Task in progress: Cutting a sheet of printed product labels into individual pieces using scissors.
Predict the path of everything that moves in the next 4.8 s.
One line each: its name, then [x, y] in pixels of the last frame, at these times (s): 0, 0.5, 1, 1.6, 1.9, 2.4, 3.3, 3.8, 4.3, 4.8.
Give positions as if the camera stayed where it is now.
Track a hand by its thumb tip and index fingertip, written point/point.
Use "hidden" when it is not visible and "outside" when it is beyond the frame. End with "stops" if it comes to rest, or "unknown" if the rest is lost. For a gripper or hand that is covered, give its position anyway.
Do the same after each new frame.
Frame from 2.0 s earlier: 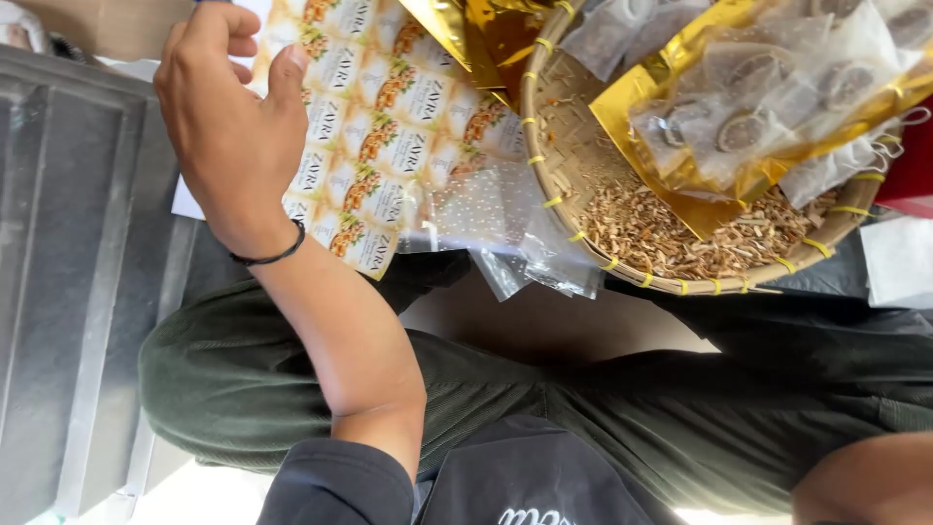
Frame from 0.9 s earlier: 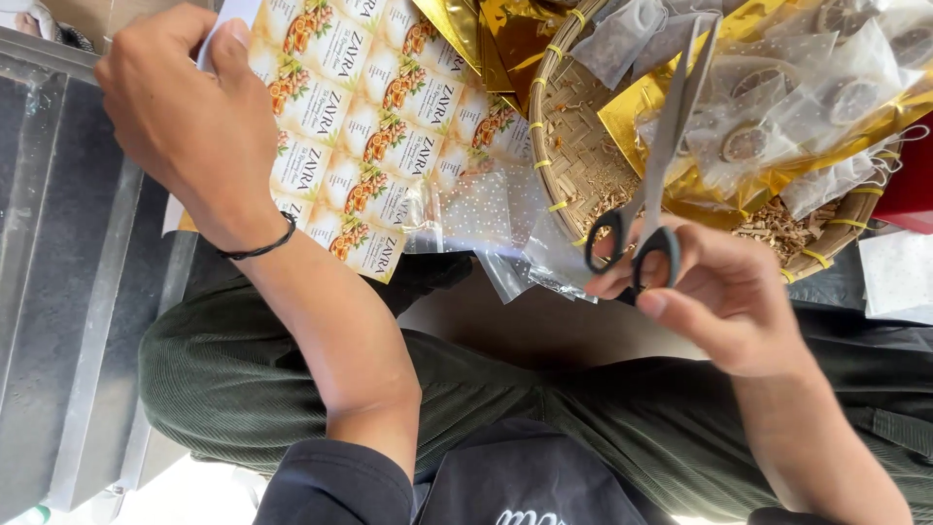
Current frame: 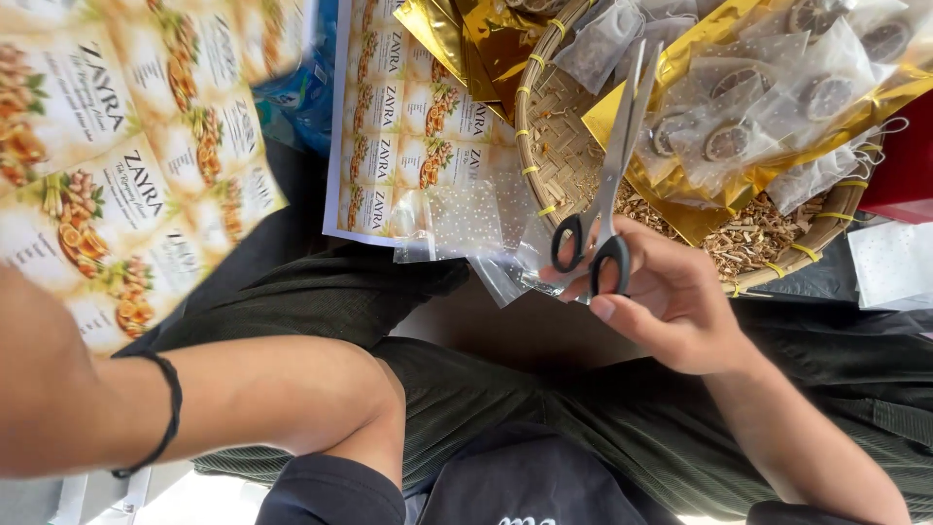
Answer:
black-handled scissors: [606, 193] outside outside [796, 131] [781, 145] [798, 140] [802, 137] [817, 147] [816, 140] [821, 129]
partly cut sheet of ZAYRA labels: [378, 100] [514, 38] [644, 54] [675, 63] [684, 50] [677, 40] [665, 47] [672, 61] [667, 71] [732, 81]
right hand: [596, 304]/[592, 307] outside/[908, 248] outside [778, 209]/[772, 166] [749, 223]/[731, 165] [759, 208]/[750, 153] [738, 198]/[763, 148] [761, 209]/[767, 151] [745, 201]/[764, 136] [746, 207]/[770, 140]

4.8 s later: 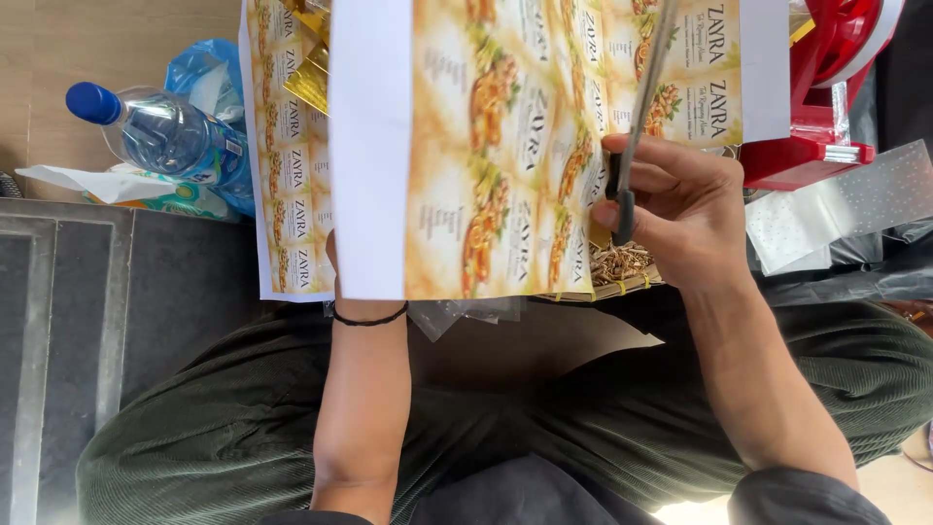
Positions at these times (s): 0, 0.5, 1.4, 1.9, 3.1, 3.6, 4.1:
black-handled scissors: [636, 131] [549, 190] [610, 116] [586, 129] [614, 209] [593, 188] [574, 155]
partly cut sheet of ZAYRA labels: [554, 102] [520, 104] [504, 21] outside outside outside outside
left hand: [241, 92]/[332, 7] [310, 117]/[332, 104] [388, 147]/[360, 87] [419, 142]/[366, 69] [390, 107]/[303, 24] [386, 115]/[275, 23] [382, 121]/[264, 36]
right hand: [595, 209]/[602, 146] [597, 226]/[575, 186] [596, 192]/[606, 133] [587, 193]/[600, 133] [613, 287]/[604, 248] [590, 268]/[581, 224] [574, 239]/[567, 192]

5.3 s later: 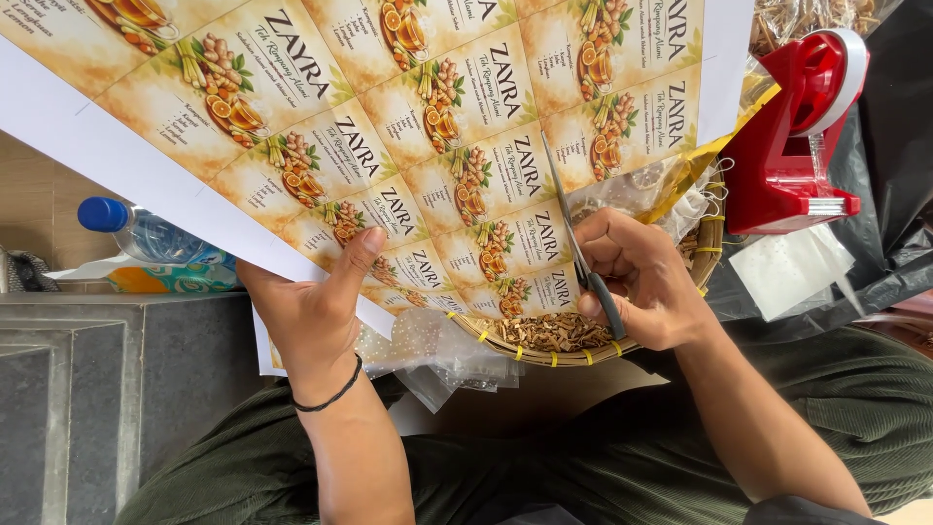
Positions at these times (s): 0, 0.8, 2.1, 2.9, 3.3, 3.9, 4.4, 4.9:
right hand: [577, 305]/[568, 263] [578, 295]/[571, 259] [572, 287]/[567, 251] [565, 290]/[567, 249] [568, 287]/[567, 245] stops

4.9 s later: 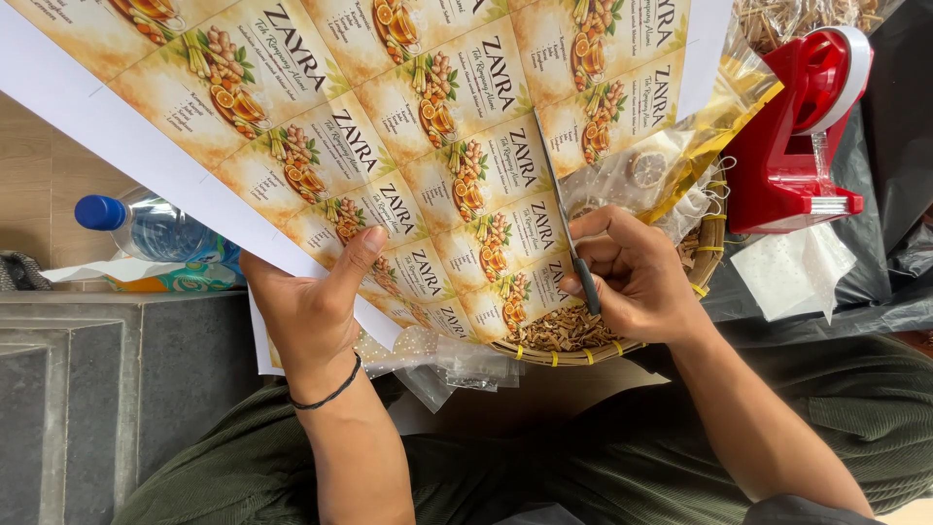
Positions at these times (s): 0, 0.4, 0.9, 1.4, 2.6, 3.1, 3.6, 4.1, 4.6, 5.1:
black-handled scissors: [561, 211] [564, 219] [684, 198] [765, 119] [810, 181] [649, 208] [597, 304] [550, 352] [496, 313] [489, 306]
partly cut sheet of ZAYRA labels: [429, 95] [431, 98] [390, 99] [470, 109] [577, 94] [500, 106] [418, 119] [391, 126] [393, 127] [398, 143]
left hand: [381, 224]/[273, 165] [380, 228]/[275, 162] [327, 224]/[245, 170] [369, 246]/[339, 221] [553, 273]/[520, 188] [430, 231]/[374, 172] [353, 228]/[299, 191] [331, 240]/[279, 201] [346, 235]/[306, 196] [382, 237]/[330, 183]
right hand: [567, 275]/[564, 240] [565, 287]/[562, 245] [680, 287]/[663, 240] [671, 177]/[713, 85] [710, 192]/[768, 115] [557, 252]/[594, 213] [623, 390]/[594, 347] [566, 411]/[581, 381] [517, 377]/[520, 353] [505, 373]/[499, 336]

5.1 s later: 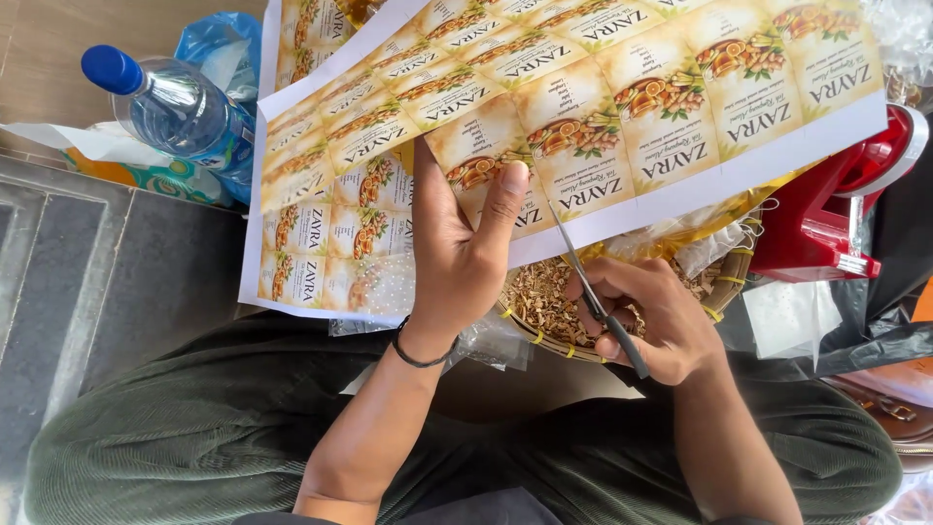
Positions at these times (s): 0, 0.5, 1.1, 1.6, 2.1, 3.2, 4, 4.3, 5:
left hand: [515, 167]/[465, 96] [527, 179]/[469, 102] [531, 178]/[468, 106] [531, 178]/[460, 102] [531, 180]/[460, 104] [527, 179]/[456, 105] [525, 176]/[482, 113] [523, 179]/[474, 112] [537, 184]/[489, 121]
right hand: [599, 341]/[570, 308] [603, 344]/[578, 309] [601, 343]/[578, 309] [602, 345]/[578, 311] [600, 347]/[580, 313] [587, 337]/[576, 307] [583, 334]/[577, 305] stops

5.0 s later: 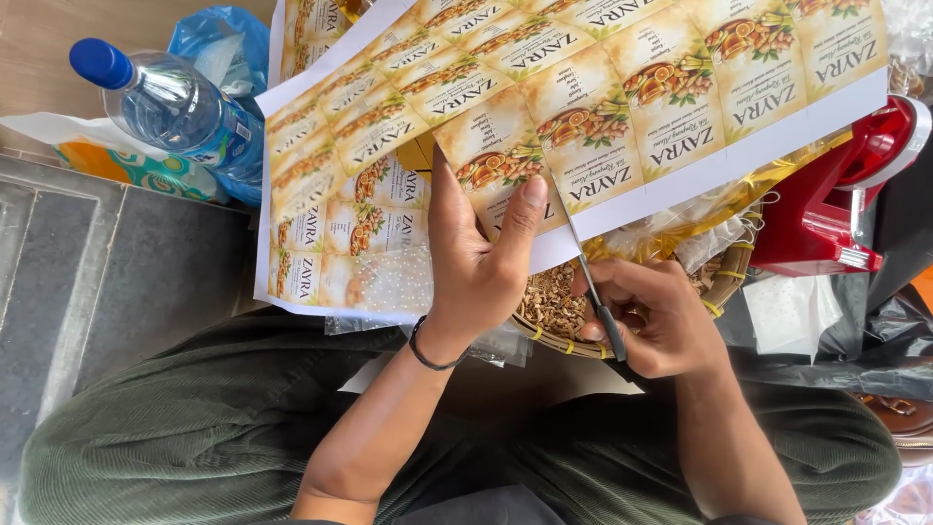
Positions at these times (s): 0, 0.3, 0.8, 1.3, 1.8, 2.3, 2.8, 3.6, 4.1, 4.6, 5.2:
black-handled scissors: [585, 265] [588, 267] [591, 273] [601, 289] [600, 296] [602, 301] [602, 301] [601, 299] [598, 273] stops
partly cut sheet of ZAYRA labels: [576, 61] [581, 67] [585, 68] [584, 73] [581, 71] [586, 81] [588, 84] [581, 90] [585, 98] stops
left hand: [535, 178]/[486, 114] [545, 189]/[501, 115] [546, 187]/[507, 119] [563, 194]/[522, 123] [540, 176]/[544, 150] [545, 184]/[545, 154] [547, 182]/[550, 159] [531, 170]/[538, 150] [539, 179]/[549, 187] [539, 179]/[531, 226] [545, 187]/[552, 160]
right hand: [578, 326]/[578, 298] [577, 328]/[581, 297] [579, 323]/[578, 292] [584, 320]/[582, 286] [579, 321]/[577, 282] [578, 318]/[582, 281] [577, 309]/[582, 276] [578, 311]/[596, 275] [581, 318]/[609, 316] [586, 313]/[619, 312] [589, 312]/[628, 321]

